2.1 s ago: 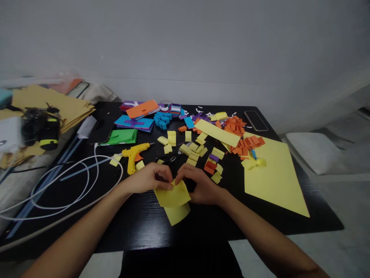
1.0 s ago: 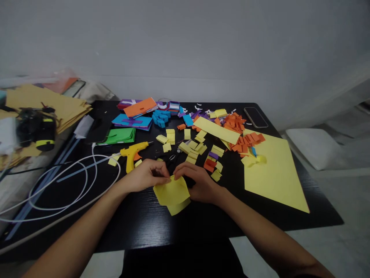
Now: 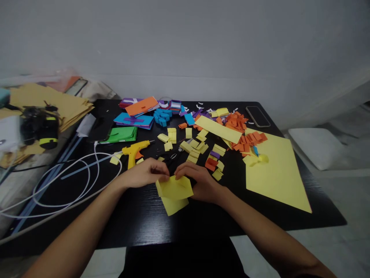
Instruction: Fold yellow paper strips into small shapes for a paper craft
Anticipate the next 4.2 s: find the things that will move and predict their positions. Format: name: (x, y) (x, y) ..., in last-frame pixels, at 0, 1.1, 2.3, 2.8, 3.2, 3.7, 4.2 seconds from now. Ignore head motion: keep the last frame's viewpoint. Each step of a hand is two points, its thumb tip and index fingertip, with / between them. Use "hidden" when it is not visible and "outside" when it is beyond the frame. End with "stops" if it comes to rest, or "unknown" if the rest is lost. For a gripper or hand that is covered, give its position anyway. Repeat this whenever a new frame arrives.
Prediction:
left hand: (170, 178)/(169, 181) (172, 180)/(170, 183) (170, 178)/(169, 181) (173, 183)/(170, 187) (171, 186)/(170, 188) (167, 180)/(166, 185) (165, 184)/(164, 186)
right hand: (178, 187)/(177, 182) (175, 187)/(172, 174) (178, 186)/(175, 178) (178, 192)/(169, 182) (178, 193)/(174, 183) stops

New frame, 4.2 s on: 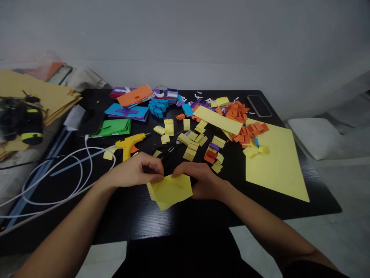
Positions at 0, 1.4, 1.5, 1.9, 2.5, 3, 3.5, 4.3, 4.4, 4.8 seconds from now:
folded yellow paper sheet with a slit: (170, 191) (166, 196) (164, 198) (164, 199) (163, 188) (163, 188) (164, 188) (170, 189) stops
left hand: (162, 178)/(161, 181) (170, 187)/(165, 188) (171, 187)/(165, 189) (173, 186)/(165, 188) (166, 168)/(168, 162) (168, 169)/(169, 170) (171, 169)/(168, 170) (173, 176)/(170, 167) (170, 176)/(169, 168) (169, 176)/(167, 180)
right hand: (176, 189)/(172, 180) (176, 188)/(169, 182) (175, 188)/(168, 183) (173, 188)/(165, 182) (174, 176)/(173, 170) (177, 174)/(176, 172) (177, 174)/(177, 172) (175, 187)/(172, 174) stops

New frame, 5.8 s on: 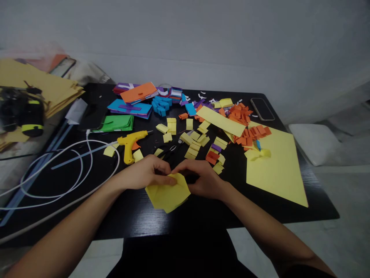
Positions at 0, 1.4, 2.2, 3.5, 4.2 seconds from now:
folded yellow paper sheet with a slit: (168, 192) (176, 180) (178, 181) (179, 184) (180, 184)
left hand: (176, 182)/(169, 185) (168, 160)/(173, 155) (170, 162)/(175, 163) (168, 168)/(174, 167) (168, 167)/(173, 164)
right hand: (175, 187)/(172, 176) (182, 165)/(177, 159) (181, 160)/(177, 157) (181, 164)/(180, 161) (182, 163)/(180, 161)

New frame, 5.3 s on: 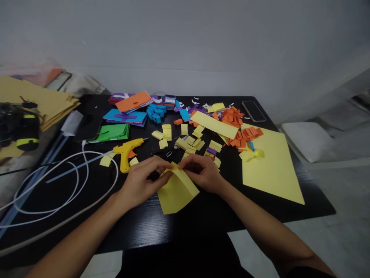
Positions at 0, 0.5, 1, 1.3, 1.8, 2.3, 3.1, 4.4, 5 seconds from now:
folded yellow paper sheet with a slit: (176, 190) (177, 189) (176, 184) (177, 183) (179, 186) (176, 186) (179, 173) (182, 174) (178, 168)
left hand: (169, 171)/(172, 167) (167, 173)/(174, 173) (166, 172)/(172, 171) (168, 173)/(174, 171) (168, 174)/(173, 175) (166, 171)/(170, 168) (166, 171)/(171, 162) (172, 173)/(173, 159) (170, 166)/(168, 154)
right hand: (179, 171)/(178, 170) (181, 169)/(178, 173) (179, 167)/(181, 167) (179, 167)/(180, 169) (180, 167)/(180, 170) (179, 166)/(178, 168) (179, 165)/(177, 160) (180, 162)/(182, 160) (184, 172)/(176, 158)

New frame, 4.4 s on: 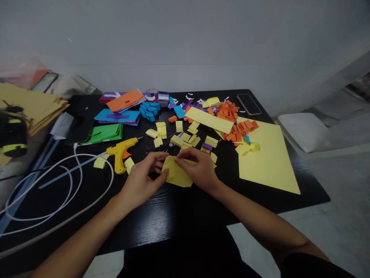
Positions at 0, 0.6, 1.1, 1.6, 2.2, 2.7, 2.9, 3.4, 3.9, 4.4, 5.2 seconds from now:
folded yellow paper sheet with a slit: (177, 171) (174, 166) (174, 171) (173, 173) (171, 176) (175, 176) (171, 177) (172, 199) (175, 212) (176, 203) (166, 192)
left hand: (168, 171)/(168, 157) (165, 165)/(163, 152) (167, 166)/(167, 156) (165, 165)/(166, 159) (166, 164)/(166, 163) (166, 165)/(164, 164) (166, 166)/(164, 165) (170, 181)/(164, 173) (170, 197)/(168, 190) (173, 188)/(167, 188) (163, 172)/(165, 173)
right hand: (176, 159)/(177, 158) (180, 169)/(171, 155) (174, 168)/(169, 164) (173, 168)/(173, 166) (175, 168)/(170, 158) (178, 159)/(175, 158) (177, 162)/(175, 160) (175, 181)/(167, 178) (174, 192)/(172, 192) (175, 183)/(168, 181) (173, 178)/(173, 174)

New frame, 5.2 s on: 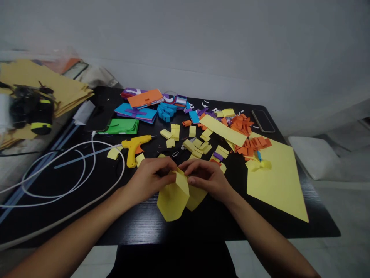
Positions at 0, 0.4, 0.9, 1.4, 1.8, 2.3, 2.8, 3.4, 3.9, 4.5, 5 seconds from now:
folded yellow paper sheet with a slit: (177, 194) (177, 193) (179, 200) (175, 207) (177, 203) (178, 203) (176, 202) (174, 202) (171, 201) (171, 209) (171, 210)
left hand: (175, 174)/(176, 175) (177, 172)/(172, 172) (183, 184)/(176, 173) (180, 188)/(176, 179) (177, 186)/(175, 179) (175, 186)/(174, 178) (176, 189)/(171, 193) (179, 190)/(173, 194) (181, 187)/(172, 194) (182, 192)/(173, 194) (182, 191)/(175, 194)
right hand: (187, 182)/(186, 177) (189, 178)/(186, 171) (181, 194)/(176, 180) (182, 200)/(175, 184) (182, 200)/(178, 183) (184, 199)/(178, 181) (181, 200)/(177, 184) (180, 196)/(176, 179) (179, 196)/(176, 181) stops

